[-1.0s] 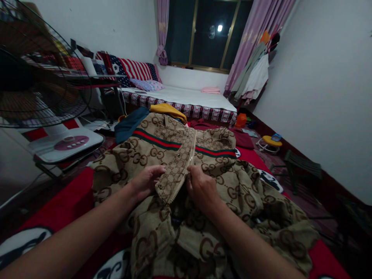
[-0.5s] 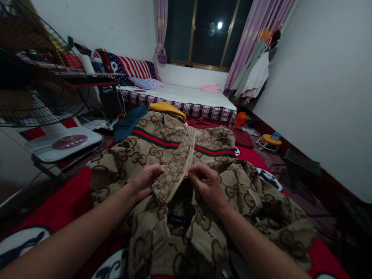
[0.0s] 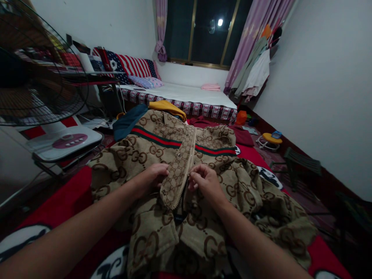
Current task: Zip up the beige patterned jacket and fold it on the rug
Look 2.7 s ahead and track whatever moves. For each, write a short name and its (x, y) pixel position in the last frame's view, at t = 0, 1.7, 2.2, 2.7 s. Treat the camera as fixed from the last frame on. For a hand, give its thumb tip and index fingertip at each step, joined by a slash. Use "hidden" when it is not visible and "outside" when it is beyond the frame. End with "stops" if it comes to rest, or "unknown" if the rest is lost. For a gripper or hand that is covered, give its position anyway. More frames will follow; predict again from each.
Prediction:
beige patterned jacket: (186, 177) (182, 171) (197, 173) (194, 175)
right hand: (190, 172)/(193, 175) (237, 167)/(241, 158) (229, 171)/(224, 166) (180, 186)/(168, 149)

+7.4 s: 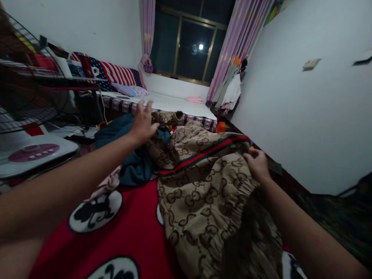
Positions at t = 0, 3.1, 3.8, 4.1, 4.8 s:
beige patterned jacket: (206, 182) (184, 189) (182, 188) (188, 186) (193, 181)
right hand: (246, 151)/(252, 150) (251, 219)/(246, 221) (213, 174)/(208, 167) (226, 160)/(223, 158) (220, 172)/(219, 162)

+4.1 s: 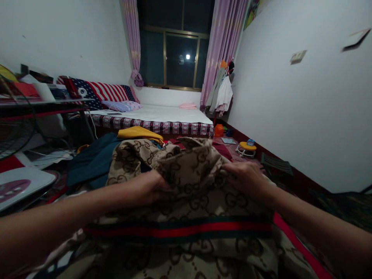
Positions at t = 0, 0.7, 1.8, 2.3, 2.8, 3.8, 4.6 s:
beige patterned jacket: (183, 217) (191, 205) (198, 200) (191, 199) (185, 198) (181, 189) (184, 189)
right hand: (227, 175)/(223, 172) (222, 189)/(220, 175) (157, 213)/(157, 195) (162, 210)/(160, 198) (163, 208)/(162, 200) (195, 153)/(199, 148) (188, 179)/(185, 167)

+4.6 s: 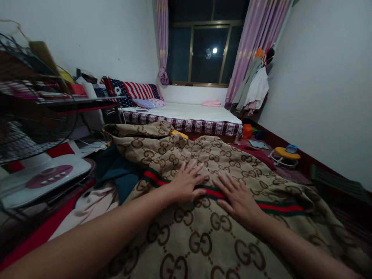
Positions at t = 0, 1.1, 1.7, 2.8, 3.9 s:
beige patterned jacket: (212, 203) (211, 208) (240, 224) (235, 253) (230, 204)
left hand: (205, 189)/(209, 171) (126, 130)/(127, 136) (211, 208)/(220, 185) outside/(152, 273) (217, 228)/(221, 200)
right hand: (218, 190)/(214, 174) (203, 221)/(196, 205) (229, 216)/(219, 208) (220, 157)/(217, 152) (198, 136)/(198, 134)

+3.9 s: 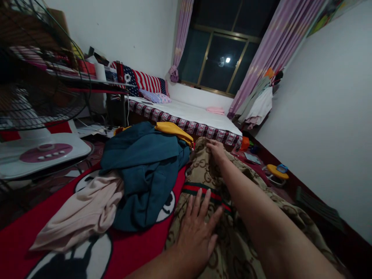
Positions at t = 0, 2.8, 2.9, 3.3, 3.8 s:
beige patterned jacket: (230, 213) (250, 243) (248, 242) (239, 226) (235, 229)
left hand: (214, 235)/(223, 209) (212, 155)/(210, 163) (213, 161)/(208, 163) (207, 155)/(204, 156) (211, 164)/(204, 150)
right hand: (206, 142)/(205, 140) outside outside (219, 207)/(220, 202) (226, 190)/(226, 192)

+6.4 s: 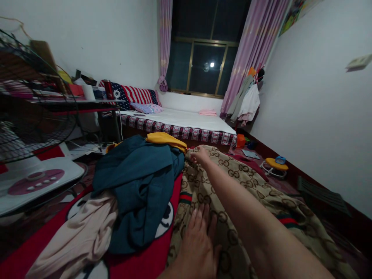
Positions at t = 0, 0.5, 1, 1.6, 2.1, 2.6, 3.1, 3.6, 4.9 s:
beige patterned jacket: (244, 213) (237, 214) (236, 224) (240, 261) (241, 252) (245, 269) (245, 255) (235, 233) (218, 208)
left hand: (215, 250)/(218, 215) (224, 251)/(218, 219) (217, 242)/(216, 215) (218, 242)/(215, 217) (218, 241)/(215, 217) (221, 248)/(229, 239) (218, 252)/(229, 245) (207, 204)/(222, 195) outside/(280, 260)
right hand: (190, 154)/(192, 152) (193, 154)/(197, 146) (200, 184)/(201, 175) outside outside outside (298, 238)/(291, 222) outside/(301, 250) (250, 167)/(249, 168)

